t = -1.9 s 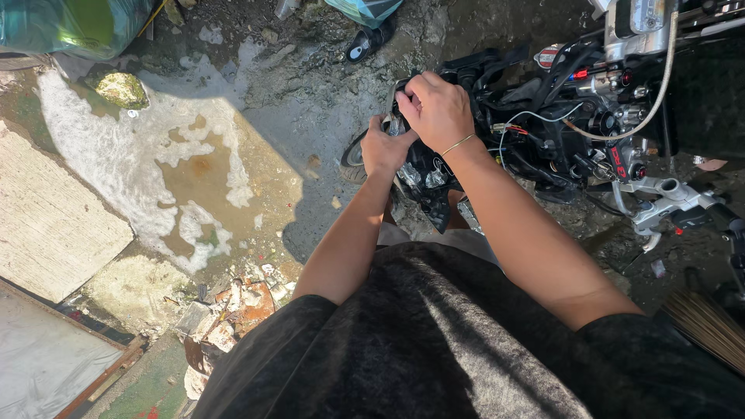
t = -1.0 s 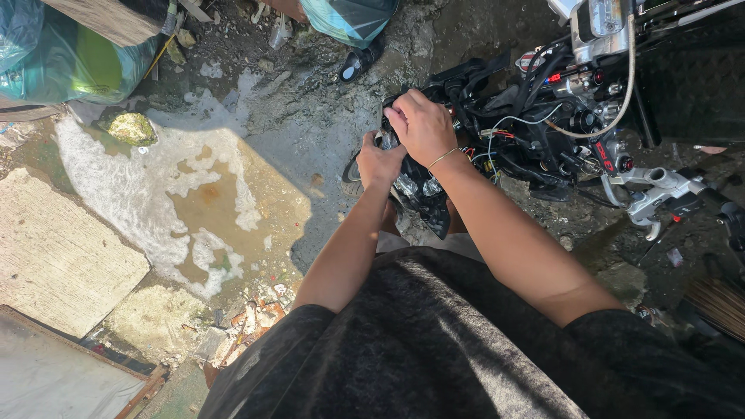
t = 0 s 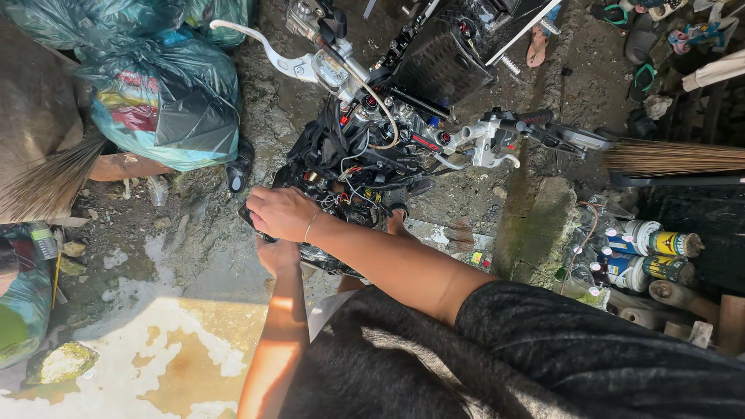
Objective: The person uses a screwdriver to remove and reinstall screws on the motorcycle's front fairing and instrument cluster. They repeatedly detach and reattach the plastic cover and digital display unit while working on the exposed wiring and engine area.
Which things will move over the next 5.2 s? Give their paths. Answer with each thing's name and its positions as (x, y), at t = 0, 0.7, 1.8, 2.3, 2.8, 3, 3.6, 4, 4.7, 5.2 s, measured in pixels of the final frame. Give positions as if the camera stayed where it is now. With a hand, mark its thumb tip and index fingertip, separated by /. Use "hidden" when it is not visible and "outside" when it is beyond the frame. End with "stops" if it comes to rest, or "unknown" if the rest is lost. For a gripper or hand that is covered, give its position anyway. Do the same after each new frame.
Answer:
black headlight fairing assembly: (312, 247) (309, 250) (326, 229) (339, 226) (352, 222) (352, 222) (360, 232) stops
stubby red and yellow screwdriver: hidden hidden (451, 51) outside (444, 80) (342, 187) (318, 194) (319, 199) (316, 196) (322, 193)
left hand: (294, 220)/(256, 236) (290, 225)/(257, 240) (316, 215)/(295, 225) (326, 214)/(310, 223) (339, 210)/(307, 215) (341, 211)/(301, 214) (322, 207)/(306, 207) stops
right hand: (252, 218)/(258, 212) (252, 218)/(258, 211) (453, 64)/(462, 49) outside (474, 65)/(438, 80) (336, 182)/(330, 194) (325, 199)/(314, 193) (328, 203)/(314, 198) (318, 204)/(313, 182) (315, 193)/(330, 179)

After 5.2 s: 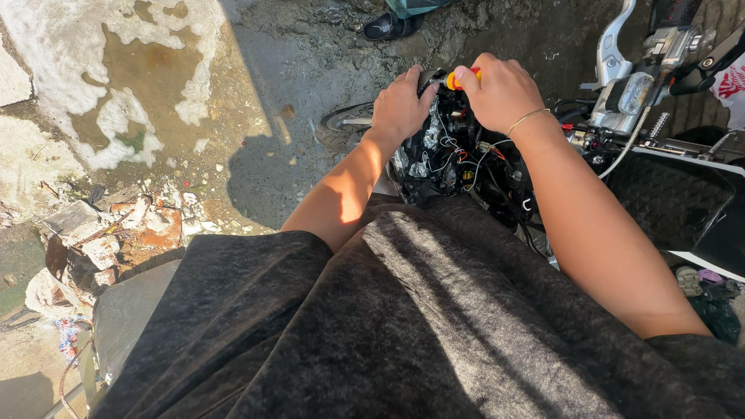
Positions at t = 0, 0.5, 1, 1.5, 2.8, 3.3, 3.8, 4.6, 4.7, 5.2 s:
right hand: (461, 72)/(478, 81) (459, 62)/(483, 63) (454, 62)/(475, 53) (464, 48)/(472, 89) (442, 100)/(472, 66) (456, 70)/(470, 94) (445, 95)/(466, 84) (439, 91)/(465, 89) (440, 89)/(465, 88) (444, 87)/(464, 102)

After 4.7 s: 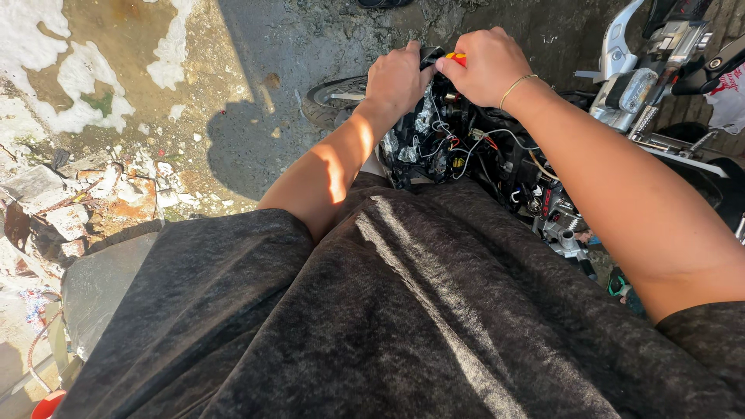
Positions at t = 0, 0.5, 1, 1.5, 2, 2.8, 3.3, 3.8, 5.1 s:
black headlight fairing assembly: (411, 122) (411, 121) (409, 126) (406, 125) (407, 125) (422, 105) (435, 108) stops
stubby red and yellow screwdriver: (454, 57) (461, 58) (451, 67) (456, 68) (474, 63) (604, 152) (652, 185) (637, 162) (649, 167)
left hand: (435, 67)/(412, 53) (436, 69)/(415, 52) (435, 72)/(418, 51) (432, 71)/(418, 52) (434, 74)/(416, 53) (432, 84)/(378, 48) (582, 174)/(581, 133) (592, 215)/(599, 178) (594, 244)/(591, 223)
right hand: (440, 64)/(465, 64) (444, 62)/(464, 79) (453, 82)/(467, 59) (442, 76)/(471, 78) (465, 77)/(489, 66) unknown

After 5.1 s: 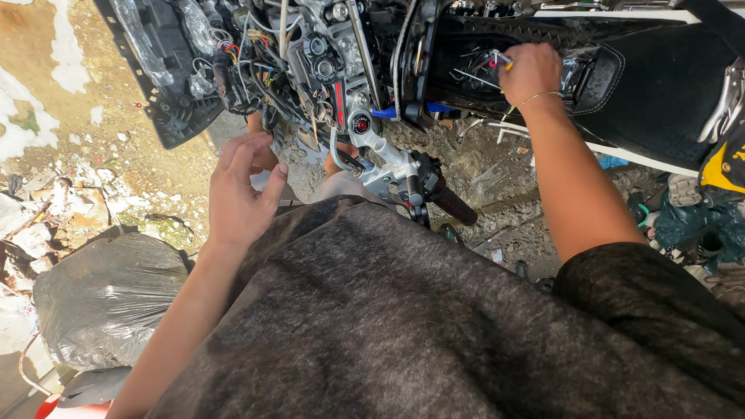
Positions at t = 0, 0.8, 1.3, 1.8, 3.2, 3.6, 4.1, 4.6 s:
stubby red and yellow screwdriver: (506, 63) (507, 59) (507, 57) (408, 221) (32, 140) (88, 172) (147, 158) (160, 118)
small silver screw: hidden hidden hidden (363, 200) (40, 139) (96, 165) (125, 152) (154, 117)
left hand: (285, 166)/(271, 141) (288, 184)/(278, 159) (291, 187)/(284, 168) (287, 217)/(296, 179) (37, 147)/(40, 136) (85, 170)/(99, 165) (121, 162)/(124, 149) (142, 111)/(144, 117)
right hand: (504, 66)/(506, 57) (501, 70)/(508, 70) (500, 63)/(510, 62) (375, 208)/(376, 205) (43, 153)/(11, 127) (98, 178)/(70, 164) (138, 169)/(141, 151) (152, 124)/(159, 112)

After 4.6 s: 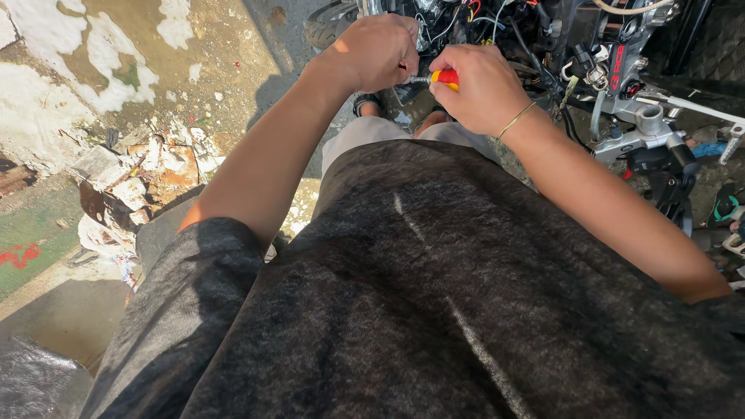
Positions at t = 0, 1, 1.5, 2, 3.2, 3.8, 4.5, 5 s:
black headlight fairing assembly: (396, 9) (401, 29) (404, 29) (405, 27) (404, 13) (406, 13) (409, 12) (412, 10)
left hand: (398, 72)/(400, 78) (426, 108)/(383, 67) (435, 107)/(380, 73) (410, 86)/(394, 80) (419, 58)/(414, 67) (421, 59)/(404, 64) (422, 56)/(412, 65) (425, 55)/(402, 61)
right hand: (435, 87)/(439, 73) (433, 91)/(431, 75) (439, 90)/(447, 57) (432, 82)/(453, 72) (424, 88)/(447, 79) (424, 97)/(460, 84) (431, 85)/(464, 87) (437, 78)/(469, 94)

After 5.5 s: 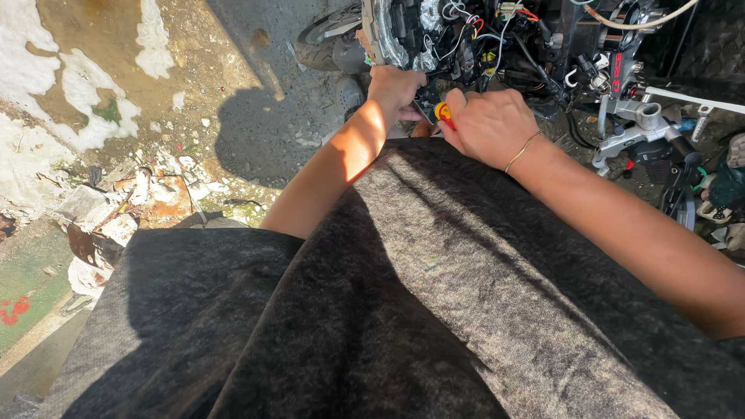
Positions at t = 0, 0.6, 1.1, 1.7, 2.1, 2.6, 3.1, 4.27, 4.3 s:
left hand: (425, 76)/(395, 79) (426, 78)/(392, 80) (428, 72)/(395, 78) (428, 74)/(397, 79) (431, 76)/(398, 78) (430, 78)/(410, 83) (432, 78)/(400, 79) (434, 75)/(426, 83) (433, 75)/(420, 82)
right hand: (446, 126)/(466, 113) (450, 120)/(465, 110) (452, 117)/(465, 104) (450, 116)/(467, 108) (459, 118)/(467, 104) (449, 117)/(465, 112) (440, 118)/(462, 121) (439, 103)/(455, 117) (440, 103)/(457, 116)

